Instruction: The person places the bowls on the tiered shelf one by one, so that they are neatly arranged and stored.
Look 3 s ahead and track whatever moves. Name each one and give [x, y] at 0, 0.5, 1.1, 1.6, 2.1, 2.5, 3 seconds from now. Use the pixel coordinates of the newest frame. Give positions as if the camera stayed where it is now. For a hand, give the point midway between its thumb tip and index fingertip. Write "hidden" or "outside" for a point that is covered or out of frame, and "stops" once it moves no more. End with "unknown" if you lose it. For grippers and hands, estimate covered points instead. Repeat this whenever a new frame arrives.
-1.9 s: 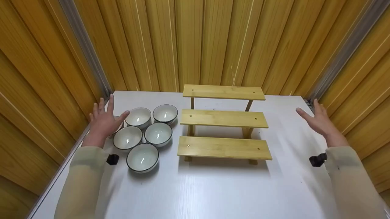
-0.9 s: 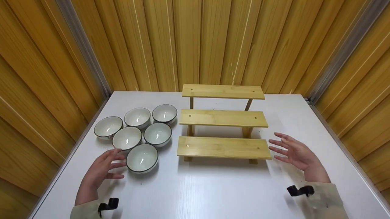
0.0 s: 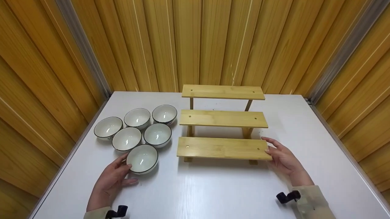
white bowl with dark rim: [142, 159] [142, 159] [143, 162] [148, 153] [175, 130] [200, 112] [225, 90]
left hand: [133, 161] [134, 162] [135, 164] [139, 153] [166, 128] [191, 110] [217, 90]

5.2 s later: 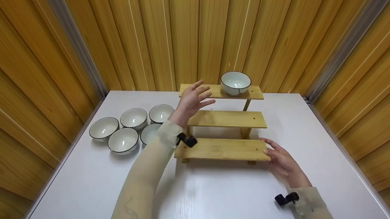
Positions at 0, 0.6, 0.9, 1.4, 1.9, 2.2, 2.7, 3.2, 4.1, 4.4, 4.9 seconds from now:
white bowl with dark rim: [123, 141] [123, 141] [123, 141] [123, 141] [123, 141] [123, 142] [122, 142] [126, 134] [168, 100] [182, 91] [199, 82]
left hand: [208, 86] [159, 110] [124, 123] [100, 143] [116, 144] [116, 146] [116, 147] [118, 137] [159, 100] [174, 90] [192, 82]

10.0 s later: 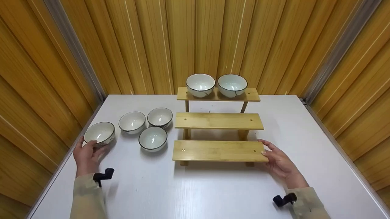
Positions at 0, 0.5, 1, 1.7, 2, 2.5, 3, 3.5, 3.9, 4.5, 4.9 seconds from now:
white bowl with dark rim: [100, 134] [108, 128] [141, 119] [193, 115] [211, 114] [231, 113] [235, 113] stops
left hand: [92, 141] [100, 132] [131, 120] [185, 112] [204, 111] [224, 110] [228, 110] [227, 111] [216, 111] [172, 116] [138, 125]

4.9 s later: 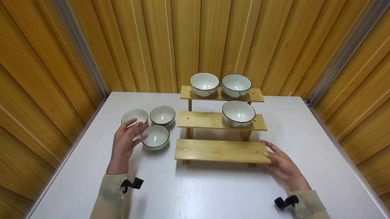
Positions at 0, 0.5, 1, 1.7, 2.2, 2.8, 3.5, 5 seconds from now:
white bowl with dark rim: [155, 137] [155, 137] [156, 137] [155, 137] [156, 130] [171, 116] [191, 110] [206, 113]
left hand: [140, 123] [135, 137] [144, 138] [148, 139] [147, 132] [161, 116] [184, 109] [193, 111]

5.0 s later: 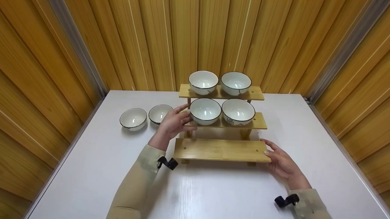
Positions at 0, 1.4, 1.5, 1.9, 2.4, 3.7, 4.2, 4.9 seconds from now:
white bowl with dark rim: [133, 119] [133, 119] [133, 119] [133, 120] [133, 119] [145, 124] [179, 136] [224, 144]
left hand: [192, 110] [115, 118] [114, 120] [122, 123] [127, 123] [138, 127] [172, 135] [217, 141]

